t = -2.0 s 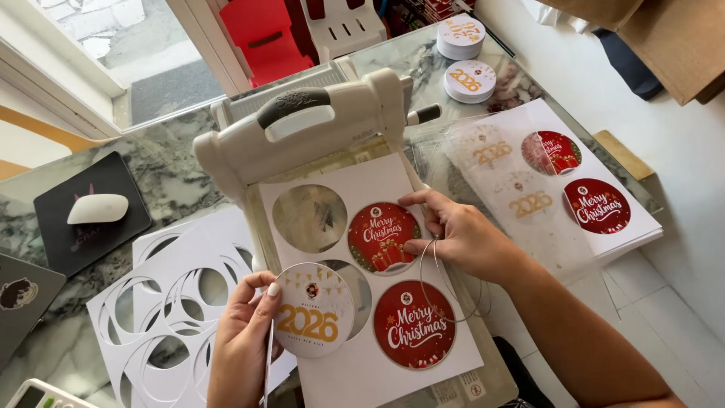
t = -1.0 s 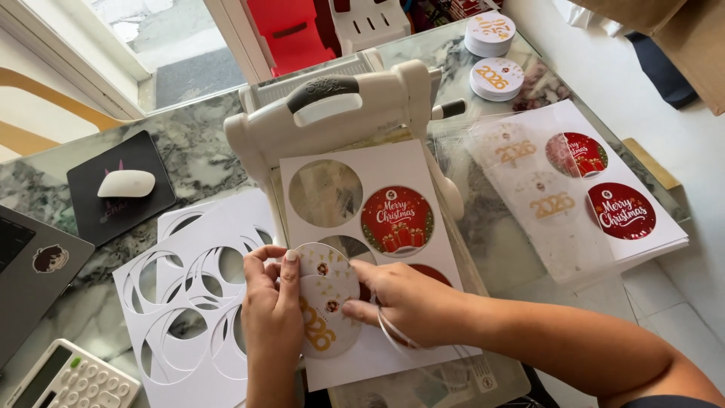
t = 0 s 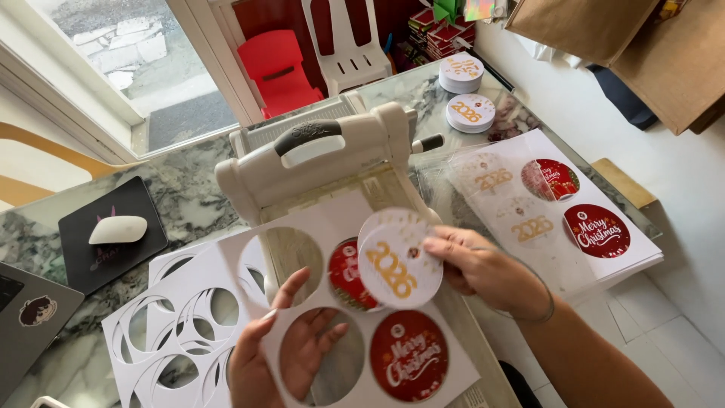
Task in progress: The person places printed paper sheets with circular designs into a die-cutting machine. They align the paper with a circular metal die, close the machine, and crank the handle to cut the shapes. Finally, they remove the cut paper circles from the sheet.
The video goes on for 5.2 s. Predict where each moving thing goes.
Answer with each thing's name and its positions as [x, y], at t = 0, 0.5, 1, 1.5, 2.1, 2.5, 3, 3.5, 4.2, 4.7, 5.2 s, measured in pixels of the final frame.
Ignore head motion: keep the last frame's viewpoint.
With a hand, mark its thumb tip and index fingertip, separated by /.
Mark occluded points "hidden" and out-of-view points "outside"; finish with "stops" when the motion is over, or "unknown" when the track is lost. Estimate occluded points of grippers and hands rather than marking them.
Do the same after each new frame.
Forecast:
white sheet with cut circular holes: [346, 314] [292, 340] [298, 338] [296, 338] [293, 334] [290, 336] [290, 341] [290, 347] [272, 338] [282, 347] [260, 352]
white 2026 paper circle: [399, 263] [378, 227] [374, 221] stops
red Christmas circle with gift pictures: [360, 273] [300, 300] [308, 303] [307, 301] [315, 293] [313, 294] [314, 296] [323, 299] [394, 240] [385, 256] [385, 256]
dark red Merry Christmas circle: [409, 356] [349, 370] [374, 367] [378, 359] [371, 357] [354, 361] [347, 368] [346, 380] [334, 359] [348, 357] [355, 361]
bunch of thin metal ring dies: [521, 289] [407, 220] [362, 313] [352, 304] [377, 301] [398, 281] [436, 245] [372, 315] [442, 210] [408, 361] [426, 376]
left hand: [271, 318]/[307, 270] [185, 372]/[238, 315] [198, 366]/[250, 312] [233, 342]/[273, 305] [229, 372]/[275, 307] [220, 377]/[275, 310] [211, 383]/[271, 311] [211, 387]/[268, 316] [160, 380]/[223, 321] outside/[307, 372] outside/[313, 397]
right hand: [426, 245]/[415, 259] [387, 211]/[401, 177] [320, 290]/[310, 264] [306, 259]/[301, 253] [323, 250]/[320, 245] [333, 255]/[330, 243] [391, 193]/[348, 217] [320, 278]/[284, 267] [389, 195]/[393, 206] [381, 371]/[346, 318] [383, 370]/[342, 311]

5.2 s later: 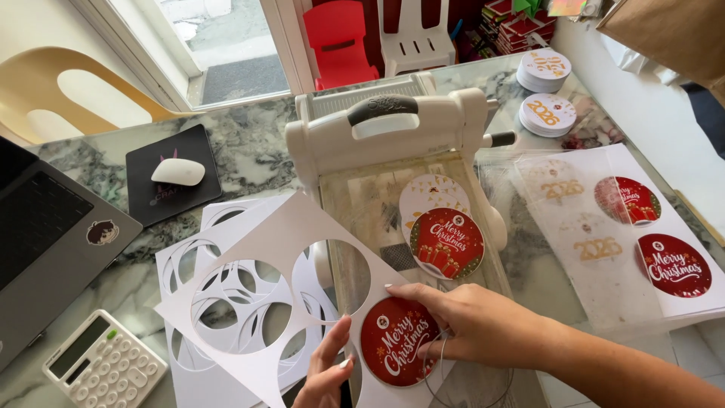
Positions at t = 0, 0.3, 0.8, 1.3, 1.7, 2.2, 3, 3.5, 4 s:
white sheet with cut circular holes: [312, 312] [321, 312] [321, 323] [249, 314] [242, 305] stops
red Christmas circle with gift pictures: [446, 244] [446, 244] [446, 244] [446, 244] [446, 244] [446, 244] [446, 244] [446, 244] [436, 255]
dark red Merry Christmas circle: [400, 341] [402, 332] [439, 312] [466, 249] [453, 234] [450, 230] [449, 225] [449, 225] [439, 233]
bunch of thin metal ring dies: [468, 372] [467, 371] [516, 335] [571, 284] [502, 268] [492, 266] [431, 348] [412, 355] hidden
left hand: outside/[355, 366] [308, 407]/[290, 374] [293, 382]/[307, 358] [179, 340]/[169, 321] [239, 334]/[229, 306] [362, 331]/[373, 313] [417, 391]/[365, 286] [412, 365]/[377, 296] [252, 393]/[246, 382]
right hand: [423, 356]/[389, 290] [422, 346]/[395, 286] [469, 278]/[471, 279] [504, 226]/[499, 228] [476, 214]/[476, 203] [471, 206]/[476, 194] [405, 288]/[415, 293] [413, 315]/[394, 303] [425, 295]/[440, 203]

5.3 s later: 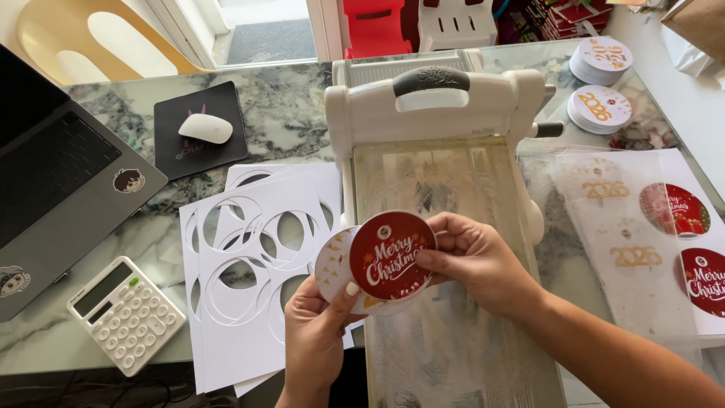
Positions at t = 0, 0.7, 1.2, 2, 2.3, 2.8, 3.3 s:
white 2026 paper circle: [355, 270] [320, 259] [357, 264] [516, 133] [646, 95] [601, 108] [592, 101]
white 2026 paper circle: [379, 281] [357, 273] hidden hidden hidden hidden hidden
dark red Merry Christmas circle: [393, 256] [399, 235] [400, 258] hidden hidden hidden hidden
bunch of thin metal ring dies: hidden [314, 310] [284, 284] [294, 288] [306, 282] [321, 272] [326, 271]
left hand: [354, 285]/[355, 267] [315, 278]/[308, 264] [339, 276]/[323, 252] [383, 282]/[361, 240] [382, 285]/[365, 242] [380, 284]/[362, 242] [384, 281]/[369, 244]
right hand: [419, 257]/[412, 242] [434, 240]/[429, 228] [412, 273]/[416, 265] [545, 154]/[569, 118] [659, 101]/[689, 97] [605, 104]/[667, 94] [561, 112]/[620, 89]

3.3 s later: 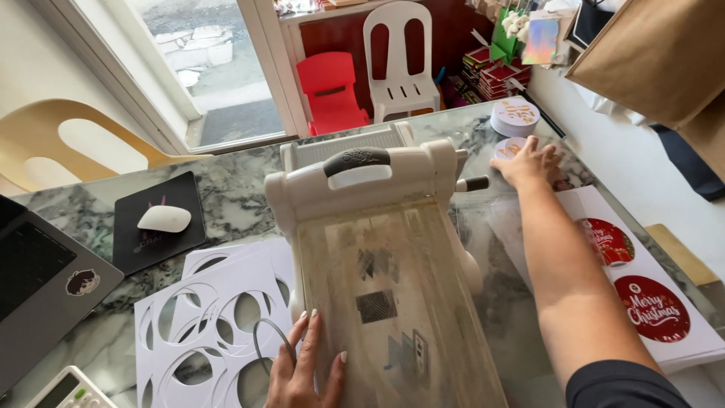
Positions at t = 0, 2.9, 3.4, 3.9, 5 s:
white 2026 paper circle: [515, 151] [542, 164] stops
printed sheet with four circular designs: [606, 278] [600, 272] [540, 265] [475, 258] [400, 340]
bunch of thin metal ring dies: [274, 351] hidden hidden [238, 392] [261, 387]
right hand: [490, 163]/[534, 139] [713, 298]/outside unknown

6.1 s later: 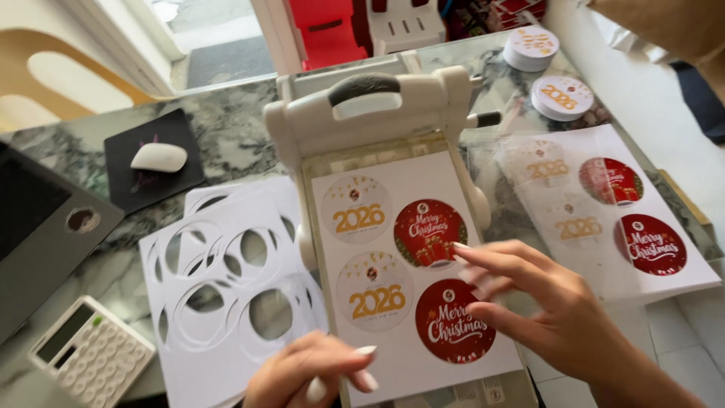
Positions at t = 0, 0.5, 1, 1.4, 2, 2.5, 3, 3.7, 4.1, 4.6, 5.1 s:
thin metal ring die: hidden [361, 320] [359, 302] [359, 292] [348, 293] [359, 226] [355, 213] stops
bunch of thin metal ring dies: [293, 317] [337, 327] [341, 311] [342, 310] hidden hidden [256, 241] [265, 243] stops
left hand: [319, 367]/[363, 352] [315, 312]/[325, 269] [312, 322]/[312, 256] [303, 322]/[310, 268] [305, 320]/[287, 266] [225, 326]/[199, 305] [315, 240]/[298, 214] [331, 235]/[305, 212] stops
right hand: [474, 314]/[460, 255] [400, 283]/[395, 269] [385, 254]/[386, 251] [382, 242]/[382, 239] [371, 238]/[366, 233] [383, 195]/[384, 195] [367, 180]/[371, 177] [368, 182]/[373, 173] [371, 182]/[376, 173] stops

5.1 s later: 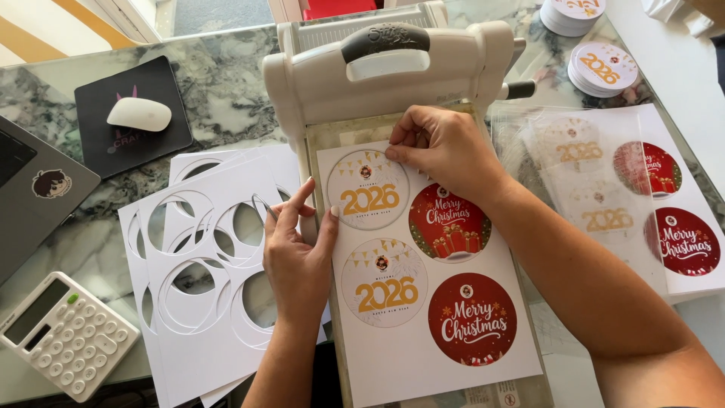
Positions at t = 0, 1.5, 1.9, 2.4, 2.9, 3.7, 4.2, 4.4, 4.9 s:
thin metal ring die: hidden hidden hidden [377, 311] [383, 285] stops
bunch of thin metal ring dies: [267, 215] [268, 215] [267, 238] [266, 269] [265, 302] stops
left hand: [332, 211]/[309, 185] [330, 210]/[309, 184] [309, 271]/[311, 222] [299, 347]/[322, 294] [332, 307]/[308, 265] [347, 305]/[320, 264] [342, 304]/[321, 264] stops
right hand: [390, 155]/[395, 143] [389, 155]/[395, 142] [395, 158]/[385, 139] [420, 264]/[418, 258] [406, 248]/[402, 240] [402, 243]/[403, 240] stops

